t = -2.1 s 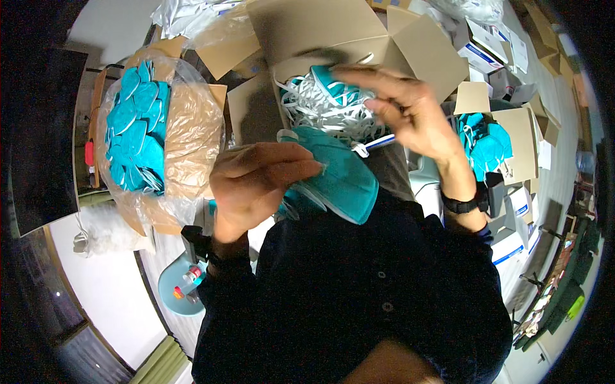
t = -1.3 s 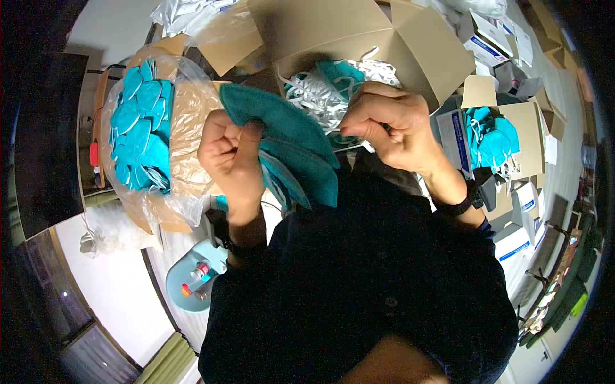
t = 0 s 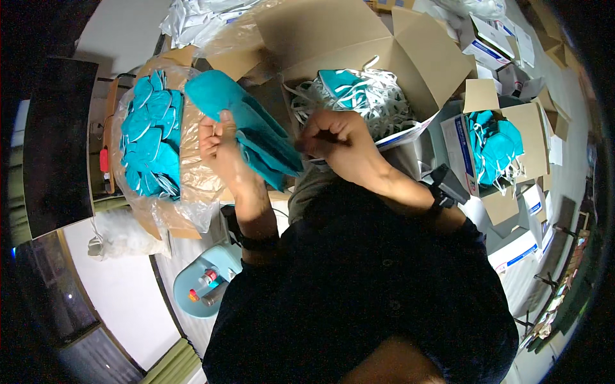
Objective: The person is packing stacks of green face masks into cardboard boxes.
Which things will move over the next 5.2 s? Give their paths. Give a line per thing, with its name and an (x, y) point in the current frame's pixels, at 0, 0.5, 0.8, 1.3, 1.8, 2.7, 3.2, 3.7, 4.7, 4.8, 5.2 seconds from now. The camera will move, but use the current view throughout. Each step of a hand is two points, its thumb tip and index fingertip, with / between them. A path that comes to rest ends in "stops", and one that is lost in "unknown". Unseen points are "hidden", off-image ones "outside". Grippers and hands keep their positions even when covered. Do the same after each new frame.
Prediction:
stack of teal face masks: (247, 127) (250, 148) (282, 151) (332, 156) (325, 170) (316, 168) (280, 167) (320, 174) (319, 177) (295, 182) (284, 190)
teal face mask: (341, 84) (341, 84) (327, 81) (321, 72) (331, 101) (340, 140) (275, 103) (302, 76) (278, 101) (259, 110) (285, 86)
left hand: (221, 114)/(219, 121) (208, 109)/(235, 117) (273, 95)/(287, 105) (336, 103)/(325, 110) (324, 116)/(311, 128) (323, 125)/(318, 113) (254, 123)/(249, 120) (310, 113)/(306, 114) (296, 129)/(295, 127) (271, 132)/(268, 124) (278, 122)/(287, 121)
right hand: (299, 144)/(306, 145) (348, 90)/(353, 80) (343, 90)/(348, 79) (336, 96)/(334, 97) (366, 82)/(364, 82) (346, 135)/(326, 107) (399, 81)/(396, 75) (336, 90)/(335, 90) (355, 55)/(361, 60) (390, 39)/(389, 44) (322, 124)/(309, 114)

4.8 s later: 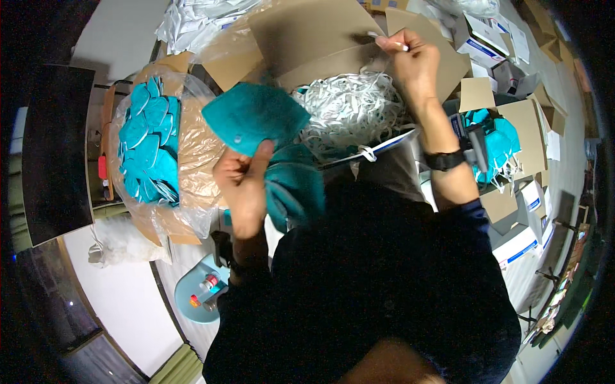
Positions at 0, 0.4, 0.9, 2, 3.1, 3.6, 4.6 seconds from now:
stack of teal face masks: (293, 187) (282, 195) (244, 207) (159, 177) (167, 171) (159, 144) hidden
teal face mask: (255, 117) (283, 92) (232, 126) (145, 175) hidden hidden hidden
tangle of white elastic straps: (350, 109) (350, 109) (350, 109) (350, 109) (321, 102) (331, 114) (341, 99)
left hand: (268, 138)/(265, 130) (275, 128)/(283, 127) (241, 160)/(242, 149) (152, 178)/(145, 183) (178, 191)/(174, 191) (165, 154)/(160, 155) (240, 150)/(237, 149)
right hand: (384, 41)/(383, 46) (318, 128)/(305, 119) (364, 88)/(361, 67) (308, 106)/(304, 90) (364, 96)/(365, 73) (358, 121)/(336, 102) (400, 97)/(381, 77)

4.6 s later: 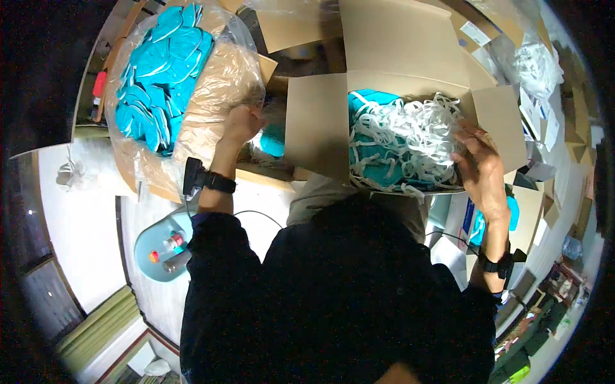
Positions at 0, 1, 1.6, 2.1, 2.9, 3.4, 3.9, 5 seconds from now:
teal face mask: (373, 100) (360, 110) (402, 124) (436, 82) (525, 67) (541, 76) (542, 78) (488, 66)
teal face mask: hidden hidden hidden (407, 49) (511, 44) (523, 56) (521, 60) (463, 50)
tangle of white elastic straps: (418, 134) (448, 163) stops
left hand: (263, 121)/(258, 118) (365, 169)/(362, 166) (409, 142)/(411, 114) (433, 102)/(424, 83) (450, 106)/(458, 122) (433, 120)/(436, 127) (436, 125)/(439, 124) (477, 119)/(469, 104)
right hand: (463, 157)/(459, 133) (378, 107)/(362, 92) (439, 131)/(444, 116) (486, 129)/(481, 105) (548, 94)/(537, 89) (558, 99)/(547, 95) (561, 104)/(549, 101) (526, 99)/(516, 81)

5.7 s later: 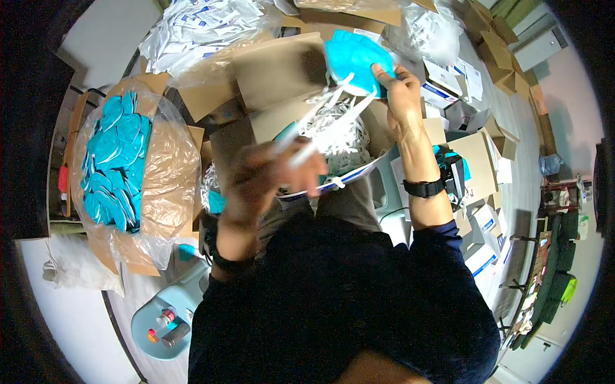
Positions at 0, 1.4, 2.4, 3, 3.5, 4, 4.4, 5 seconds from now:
teal face mask: (358, 63) (360, 70) (321, 129) (326, 125) (328, 121) (330, 128) (349, 129) (343, 146)
left hand: (289, 146)/(300, 171) (317, 138)/(324, 148) (320, 133)/(327, 148) (329, 145)/(334, 155) (322, 133)/(328, 154) (321, 139)/(321, 163) (296, 158)/(294, 178) (306, 130)/(322, 147)
right hand: (374, 65)/(372, 67) (375, 75)/(377, 75) (335, 139)/(330, 129) (339, 139)/(332, 132) (340, 146)/(336, 135) (345, 109)/(351, 109) (365, 82)/(369, 84) (326, 113)/(313, 108)

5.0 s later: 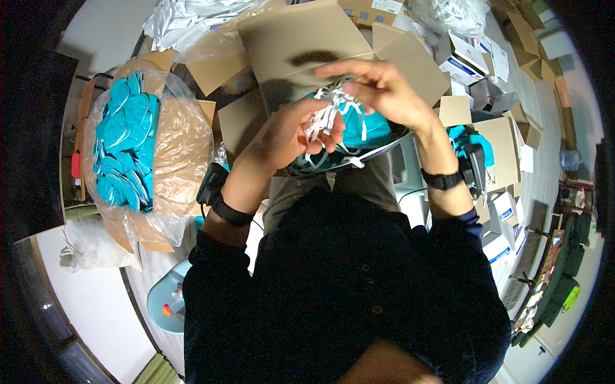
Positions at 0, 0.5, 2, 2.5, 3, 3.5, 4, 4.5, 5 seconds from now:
teal face mask: (363, 125) (371, 123) (377, 112) (373, 121) (360, 114) (365, 108) (331, 86) (344, 78) (338, 93)
teal face mask: hidden hidden (335, 87) (318, 93) (322, 106) (322, 106) hidden hidden hidden
left hand: (321, 106)/(339, 125) (339, 108)/(348, 131) (333, 118)/(338, 116) (335, 123)/(337, 121) (338, 147)/(334, 144) (321, 112)/(305, 103) (325, 108)/(311, 93) (334, 114)/(314, 81) (336, 120)/(331, 122)
right hand: (344, 88)/(329, 81) (349, 91)/(351, 93) (360, 46)/(370, 51) (361, 103)/(357, 82) (371, 90)/(367, 86) (373, 93)/(367, 98) (381, 108)/(378, 97) (344, 115)/(349, 112) (351, 107)/(357, 108)

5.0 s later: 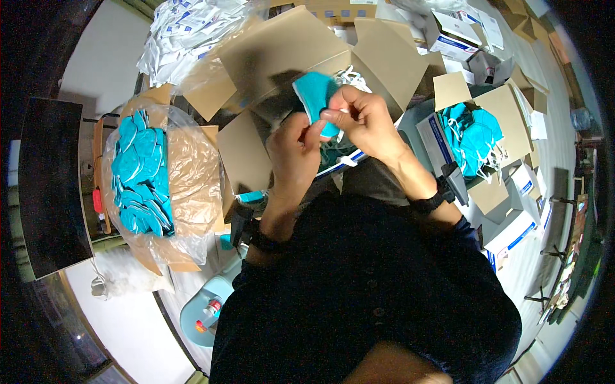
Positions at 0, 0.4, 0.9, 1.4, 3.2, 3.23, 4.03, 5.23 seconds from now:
teal face mask: (317, 98) (285, 91) (284, 112) (323, 122) (287, 103) (288, 102) (243, 180) (300, 202)
teal face mask: hidden hidden hidden hidden hidden hidden (293, 124) (265, 125)
left hand: (321, 124)/(317, 127) (289, 112)/(288, 111) (278, 124)/(268, 115) (292, 115)/(299, 107) (283, 120)/(279, 120) (281, 119)/(276, 120) (223, 140)/(235, 140) (280, 150)/(281, 147)
right hand: (332, 109)/(337, 109) (328, 101)/(331, 91) (361, 83)/(362, 79) (342, 88)/(343, 91) (317, 128)/(324, 126) (321, 124)/(329, 124) (324, 116)/(316, 113) (359, 65)/(362, 65)

